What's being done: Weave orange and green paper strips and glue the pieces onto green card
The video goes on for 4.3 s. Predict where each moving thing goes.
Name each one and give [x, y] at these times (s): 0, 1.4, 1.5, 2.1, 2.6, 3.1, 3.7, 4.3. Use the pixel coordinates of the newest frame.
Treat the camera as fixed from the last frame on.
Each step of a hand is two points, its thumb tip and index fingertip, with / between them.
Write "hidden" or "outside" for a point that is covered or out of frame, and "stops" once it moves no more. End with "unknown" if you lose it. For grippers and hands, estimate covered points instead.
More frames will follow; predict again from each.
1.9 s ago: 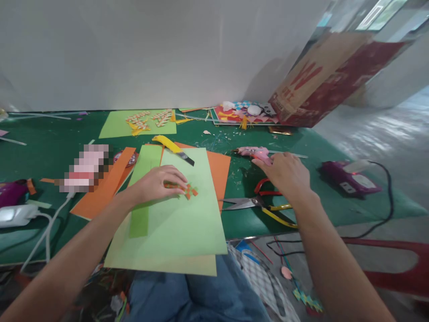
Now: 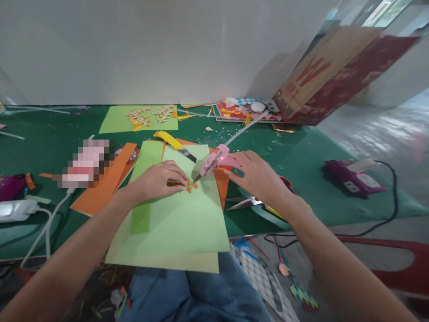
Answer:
pink hot glue gun: [220, 158] [219, 158] [222, 156] [259, 150] [258, 154] stops
orange and green woven paper strip: hidden hidden hidden [165, 166] [166, 166] [177, 165] [184, 170] [193, 180]
left hand: [185, 187]/[186, 188] [185, 187]/[185, 188] [186, 187]/[186, 189] [169, 166]/[169, 159] [172, 168]/[175, 156] [184, 171]/[184, 157] [184, 166]/[184, 160] [189, 179]/[185, 181]
right hand: [226, 169]/[224, 160] [228, 172]/[226, 162] [229, 171]/[230, 160] [255, 156]/[262, 152] [250, 151]/[258, 140] [183, 171]/[186, 175] [191, 169]/[198, 177] [202, 175]/[211, 182]

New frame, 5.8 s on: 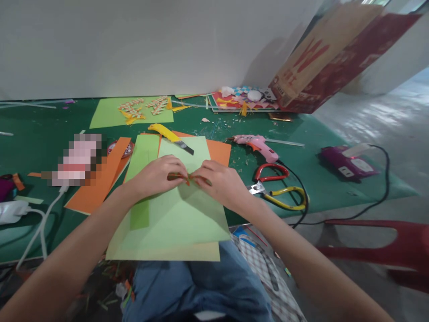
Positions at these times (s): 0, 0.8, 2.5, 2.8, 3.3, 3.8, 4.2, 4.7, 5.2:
orange and green woven paper strip: [182, 180] [185, 178] [159, 168] [156, 167] [157, 172] [163, 174] [167, 177] [169, 180] [174, 178]
orange and green woven paper strip: [189, 177] [196, 177] [173, 155] [172, 159] [174, 158] [182, 163] [184, 163] stops
yellow tassel with loop: [179, 108] [179, 108] [179, 108] [175, 107] [188, 70] [180, 175] [183, 179] [183, 180] [185, 176]
left hand: [185, 178]/[187, 182] [185, 179]/[190, 177] [176, 161]/[169, 147] [175, 165]/[171, 150] [175, 161]/[171, 148] [179, 167]/[179, 149] [181, 168]/[182, 151] [182, 171]/[185, 153] [184, 169]/[183, 150]
right hand: [198, 176]/[194, 179] [210, 172]/[200, 172] [194, 106]/[190, 109] [183, 107]/[185, 107] [188, 76]/[190, 75] [189, 145]/[190, 157] [194, 159]/[191, 161] [193, 164]/[193, 167] [194, 162]/[197, 166]

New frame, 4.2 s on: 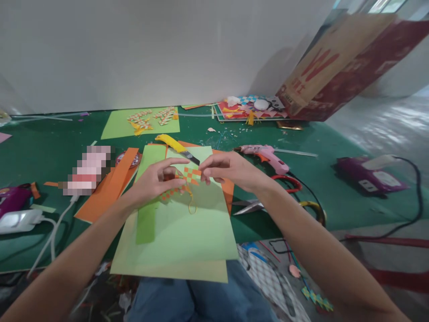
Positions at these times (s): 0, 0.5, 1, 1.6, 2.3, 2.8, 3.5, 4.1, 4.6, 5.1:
orange and green woven paper strip: [174, 191] [176, 194] [180, 192] [183, 192] [183, 194] [183, 193] [187, 190] [187, 191] [186, 190] [181, 188]
left hand: [188, 181]/[189, 163] [190, 184]/[192, 165] [191, 182]/[190, 163] [190, 178]/[187, 184] [189, 179]/[186, 185] [187, 179]/[186, 183] [188, 178]/[188, 186] [186, 178]/[188, 185] stops
right hand: [201, 173]/[198, 174] [200, 178]/[201, 180] [201, 176]/[204, 179] [194, 181]/[197, 185] [195, 182]/[198, 185] [194, 182]/[198, 185] [186, 181]/[197, 183] [194, 180]/[201, 183] [196, 182]/[198, 183] [194, 182]/[197, 185]

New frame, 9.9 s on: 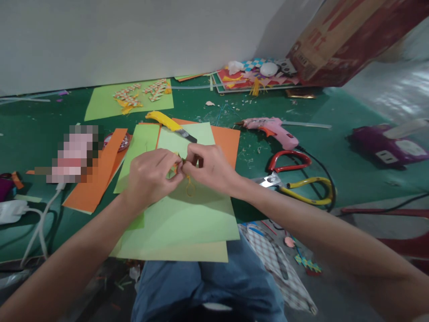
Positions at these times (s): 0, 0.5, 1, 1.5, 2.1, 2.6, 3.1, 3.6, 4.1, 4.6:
orange and green woven paper strip: [172, 172] [172, 172] [172, 172] [171, 171] [173, 161] [174, 162] [172, 164] [172, 164] [171, 167] [174, 169]
yellow tassel with loop: [188, 180] [188, 180] [188, 179] [187, 177] [183, 171] [183, 171] [182, 171] [183, 171] [185, 172] [187, 173]
left hand: [177, 163]/[176, 170] [176, 163]/[176, 169] [176, 163]/[177, 168] [176, 161]/[176, 168] [181, 157]/[180, 146] [184, 158]/[182, 149] [184, 158]/[181, 153] [185, 156]/[182, 155] [179, 159]/[184, 161] [182, 165]/[186, 159]
right hand: [184, 165]/[195, 167] [184, 164]/[195, 167] [184, 164]/[194, 166] [187, 163]/[196, 164] [190, 151]/[194, 154] [183, 150]/[193, 158] [186, 151]/[189, 159] [185, 154]/[188, 158] [183, 157]/[188, 160] [187, 158]/[192, 165]

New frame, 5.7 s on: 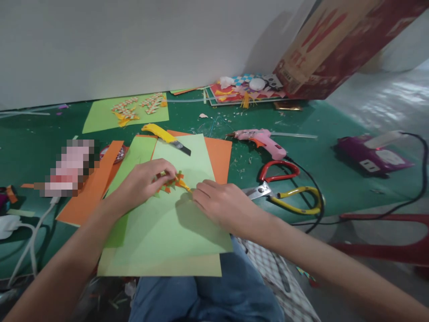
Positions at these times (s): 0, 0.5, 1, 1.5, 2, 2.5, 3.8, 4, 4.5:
pink hot glue gun: [261, 139] [261, 139] [261, 139] [261, 139] [261, 137] [222, 148] [209, 151] stops
yellow tassel with loop: [186, 187] [180, 200] [247, 189] [216, 190] stops
right hand: [201, 197]/[202, 204] [193, 245]/[195, 251] [224, 139]/[235, 150] [237, 133]/[232, 136] [256, 143]/[269, 146] [229, 158]/[238, 155] [214, 161]/[222, 155] stops

